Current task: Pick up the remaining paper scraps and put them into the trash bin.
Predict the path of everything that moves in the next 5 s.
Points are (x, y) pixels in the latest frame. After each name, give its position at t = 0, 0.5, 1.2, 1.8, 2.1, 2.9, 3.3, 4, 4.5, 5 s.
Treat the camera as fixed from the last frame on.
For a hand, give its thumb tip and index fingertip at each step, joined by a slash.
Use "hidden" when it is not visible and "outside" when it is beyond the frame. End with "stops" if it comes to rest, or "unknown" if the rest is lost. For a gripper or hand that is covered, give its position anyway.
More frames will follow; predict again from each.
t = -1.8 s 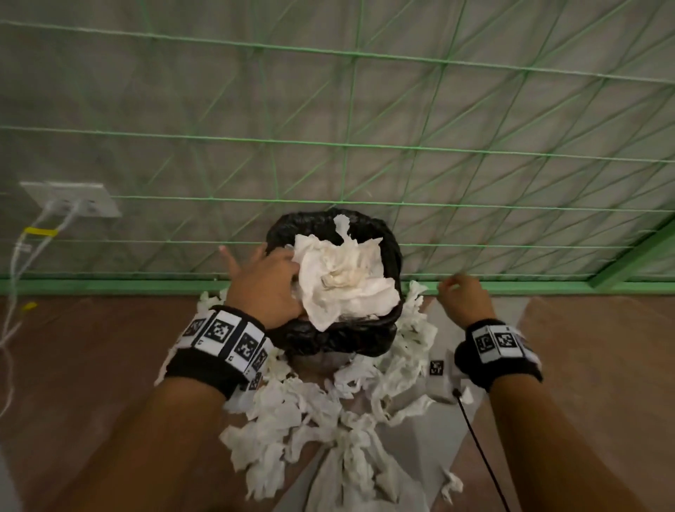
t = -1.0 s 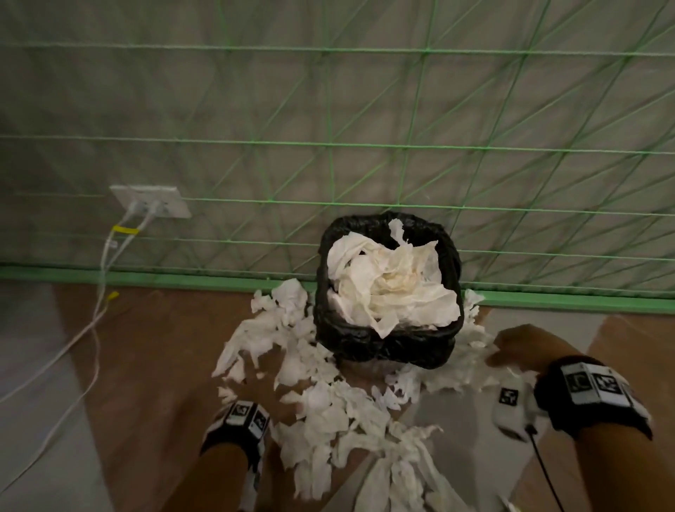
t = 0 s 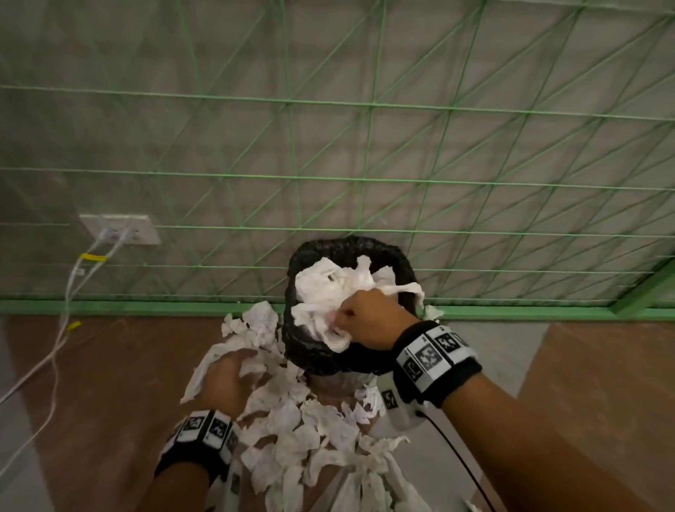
long white paper strip: (364, 283) (383, 284) (383, 284) hidden hidden hidden hidden hidden hidden hidden
twisted white paper scrap: (253, 364) (293, 211) (356, 305) hidden hidden hidden hidden hidden hidden hidden
curled white paper scrap: (419, 380) (419, 380) (431, 372) (473, 185) (368, 250) hidden hidden hidden hidden hidden
bunch of long white paper strips: (369, 477) (369, 477) (369, 477) (369, 477) (369, 477) (354, 498) (404, 442) (425, 104) (352, 286) (362, 291)
small white paper scrap: hidden hidden hidden hidden hidden (284, 417) (270, 394) (221, 296) (333, 259) hidden
left hand: (259, 373)/(261, 364) (291, 204)/(293, 200) (359, 302)/(354, 301) (374, 298)/(366, 301) (354, 301)/(346, 313) (300, 443)/(290, 462) (277, 397)/(264, 380) (222, 290)/(235, 295) (333, 264)/(341, 273) (336, 313)/(330, 312)
right hand: (335, 315)/(355, 331) (447, 302)/(445, 309) (431, 383)/(435, 385) (488, 210)/(494, 200) (383, 282)/(375, 279) (355, 469)/(355, 430) (430, 364)/(434, 367) (472, 92)/(483, 74) (362, 310)/(344, 311) (427, 399)/(435, 394)

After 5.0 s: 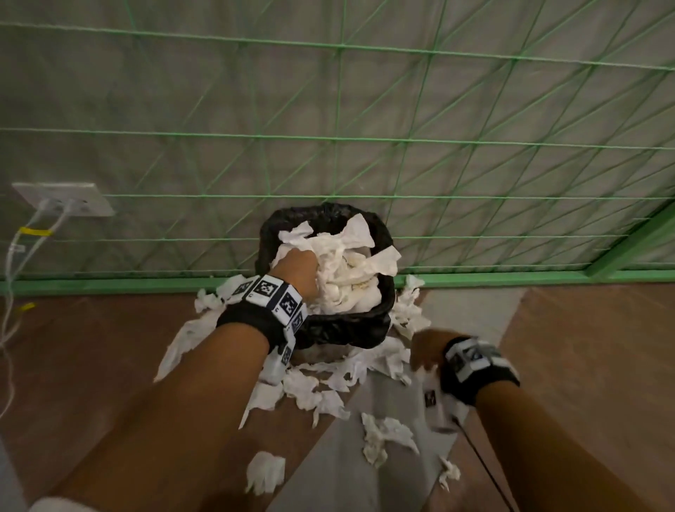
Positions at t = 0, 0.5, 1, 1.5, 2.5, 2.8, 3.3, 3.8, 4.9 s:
ragged white paper scrap: (385, 436) (350, 431) (361, 409) (372, 384) hidden hidden hidden hidden hidden
folded white paper scrap: (265, 472) (265, 472) (259, 441) (253, 411) (320, 292) hidden hidden hidden hidden
crumpled white paper piece: (408, 308) (408, 308) (408, 308) (408, 308) (408, 298) (415, 278) (432, 228) (313, 237) hidden
large white paper clump: (200, 322) (200, 322) (200, 322) (200, 322) (200, 322) (200, 322) (200, 322) (207, 286) (312, 251)
left hand: (312, 285)/(307, 283) (202, 266)/(210, 267) unknown
right hand: (406, 367)/(414, 360) (358, 411)/(358, 402) unknown

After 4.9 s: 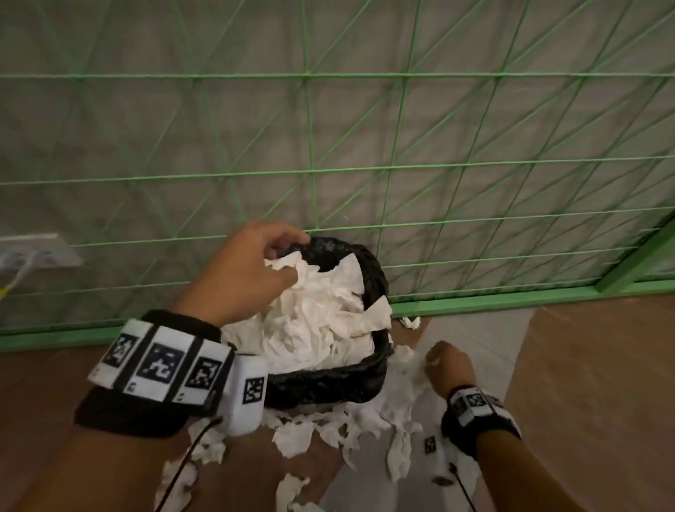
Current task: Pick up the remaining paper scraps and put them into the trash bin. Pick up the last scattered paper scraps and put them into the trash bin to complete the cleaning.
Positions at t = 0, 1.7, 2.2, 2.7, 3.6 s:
large white paper clump: (283, 311) (301, 306) stops
crumpled white paper wad: (202, 445) hidden hidden (144, 281) (295, 302)
tiny white paper scrap: (409, 322) hidden hidden (449, 273) hidden

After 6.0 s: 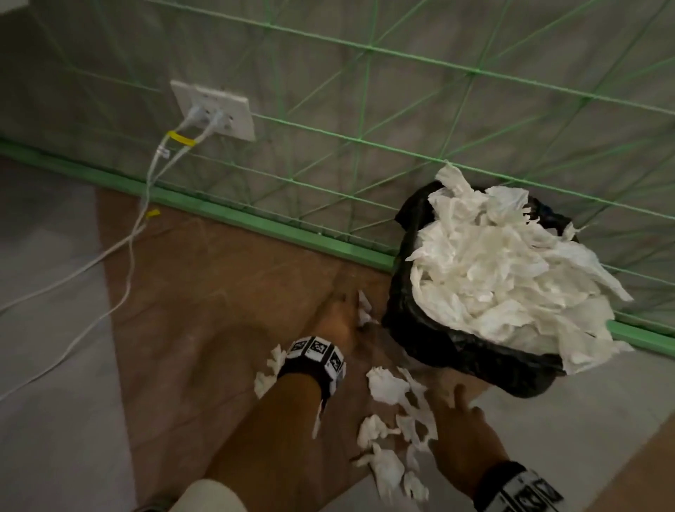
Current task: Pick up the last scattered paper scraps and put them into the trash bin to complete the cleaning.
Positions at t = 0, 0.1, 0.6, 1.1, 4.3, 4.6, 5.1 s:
thin white paper strip: (420, 406) (420, 406) (441, 462) (622, 212) hidden hidden hidden
small torn white paper piece: (269, 372) (269, 372) (288, 359) (310, 245) hidden hidden hidden
bunch of small white paper scraps: (385, 459) (385, 459) (385, 459) (385, 459) outside (566, 213) hidden
small crumpled white paper scrap: hidden hidden (291, 451) (291, 451) (377, 410) (388, 304) (592, 269)
small white paper scrap: (365, 308) (351, 305) (338, 349) stops
left hand: (358, 323)/(351, 303) (344, 310)/(342, 301) (311, 380)/(282, 347) (313, 247)/(306, 227) (369, 403)/(366, 386) (354, 312)/(360, 295) (555, 312)/(581, 301)
right hand: (428, 434)/(419, 382) (428, 435)/(414, 386) (422, 411)/(422, 424) (634, 257)/(625, 245) outside (573, 231)/(559, 197) outside

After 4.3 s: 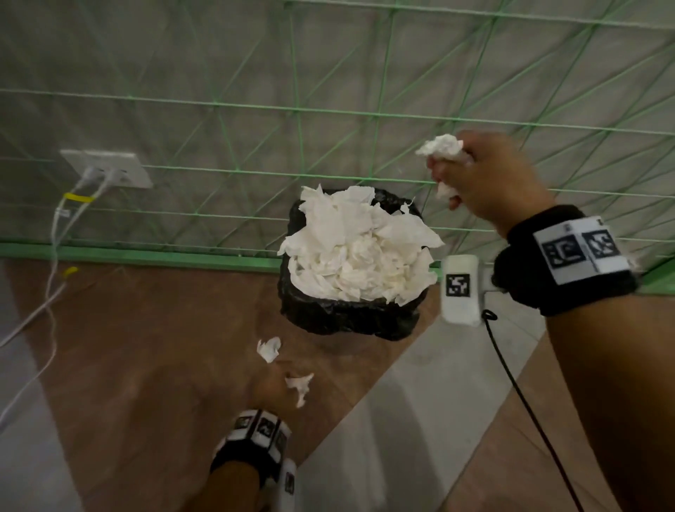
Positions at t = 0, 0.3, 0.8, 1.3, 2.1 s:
bunch of small white paper scraps: (443, 153) (387, 197) hidden hidden hidden
small crumpled white paper scrap: (299, 387) (240, 286) (366, 231) hidden hidden
small white paper scrap: (269, 349) (269, 349) (269, 349) (271, 349) (320, 231)
left hand: (299, 386)/(297, 374) (245, 306)/(244, 291) (389, 268)/(407, 256) (270, 330)/(265, 318) (323, 241)/(319, 228)
right hand: (437, 165)/(431, 166) (389, 209)/(380, 187) (463, 207)/(443, 192) (456, 245)/(446, 237) (390, 280)/(379, 276)

